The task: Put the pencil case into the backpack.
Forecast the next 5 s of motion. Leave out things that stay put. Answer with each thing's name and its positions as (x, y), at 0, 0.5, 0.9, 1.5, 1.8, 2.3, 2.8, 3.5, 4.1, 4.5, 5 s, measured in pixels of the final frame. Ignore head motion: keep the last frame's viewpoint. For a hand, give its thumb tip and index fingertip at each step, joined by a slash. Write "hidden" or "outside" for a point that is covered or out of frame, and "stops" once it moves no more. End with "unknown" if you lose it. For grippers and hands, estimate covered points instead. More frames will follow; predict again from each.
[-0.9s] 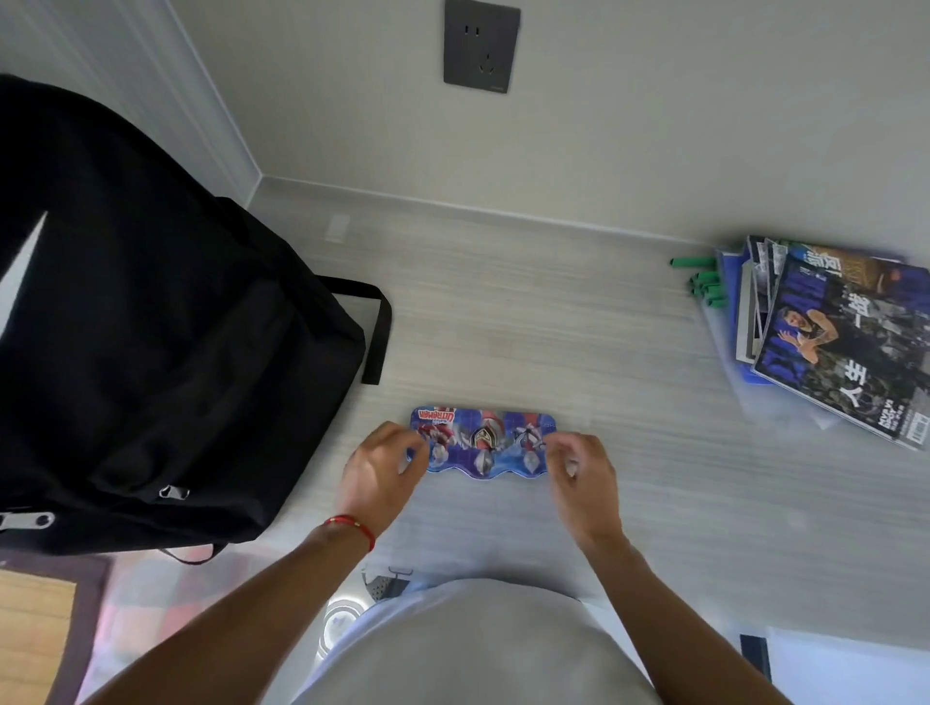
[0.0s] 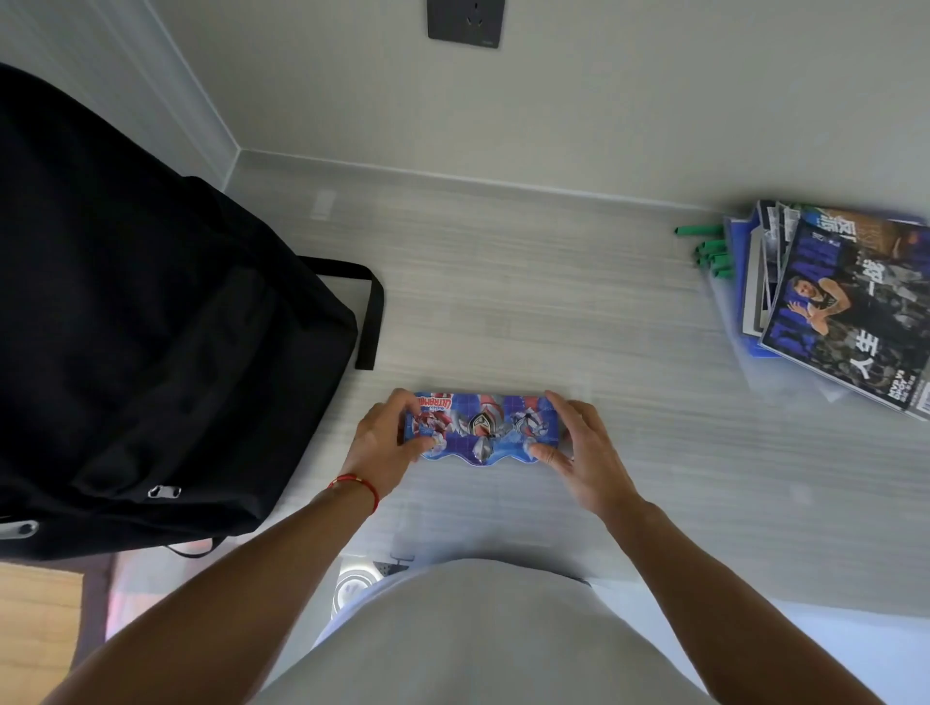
blue cartoon pencil case: (482, 427) (481, 427) (483, 423) (525, 383) (512, 393) stops
black Nike backpack: (145, 334) (145, 334) (145, 334) (145, 334) (145, 334) (145, 334) outside outside outside (12, 395) (78, 370)
left hand: (435, 433)/(419, 414) (435, 436)/(411, 418) (430, 431)/(416, 414) (419, 439)/(420, 407) (311, 434)/(317, 395) outside outside outside outside outside outside
right hand: (533, 445)/(552, 398) (532, 444)/(553, 395) (554, 432)/(552, 420) (564, 383)/(566, 353) (428, 383)/(417, 345) (33, 543)/(14, 510) outside outside outside outside (247, 211)/(258, 223)

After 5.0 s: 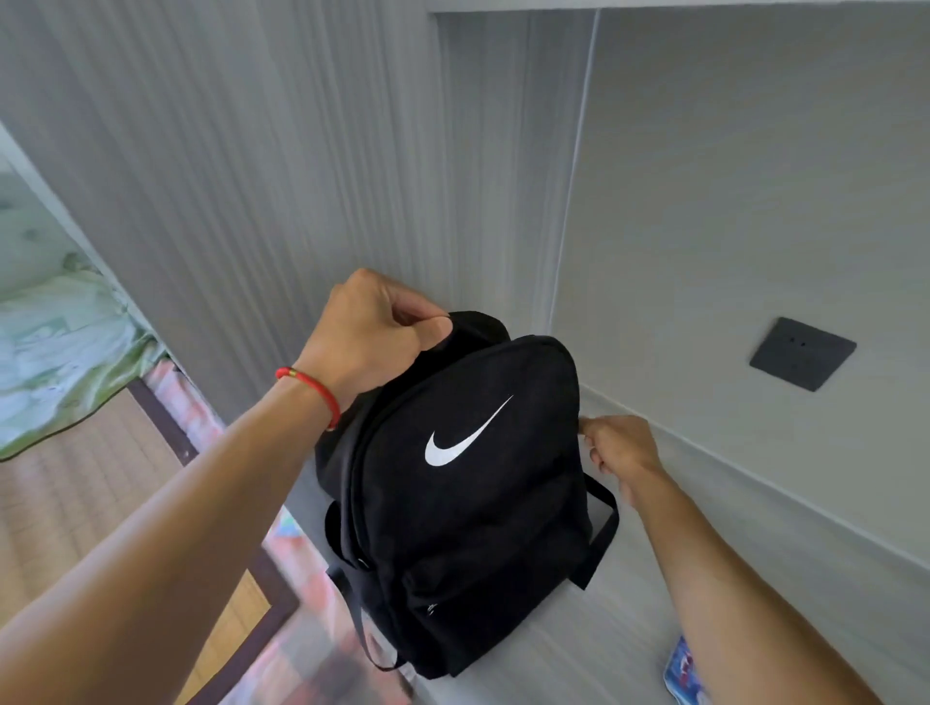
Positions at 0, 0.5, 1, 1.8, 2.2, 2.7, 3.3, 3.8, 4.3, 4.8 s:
blue cartoon pencil case: (686, 677) (686, 677) (686, 677) (686, 677) outside outside (635, 691) (423, 472) (409, 470) (412, 467)
left hand: (444, 326)/(450, 329) (452, 329)/(460, 329) (409, 331)/(411, 325) (591, 613)/(617, 582) (619, 651)/(647, 622) (506, 564)/(542, 550) (464, 502)/(449, 472) (471, 511)/(441, 492) (479, 527)/(443, 508) (472, 513)/(437, 509)
right hand: (578, 429)/(584, 441) (526, 410)/(532, 342) (620, 638)/(577, 621) (684, 666)/(664, 619) outside/(751, 673) outside/(731, 667) (660, 590)/(641, 554) (498, 464)/(475, 438) (452, 461)/(420, 439) (456, 455)/(420, 429)

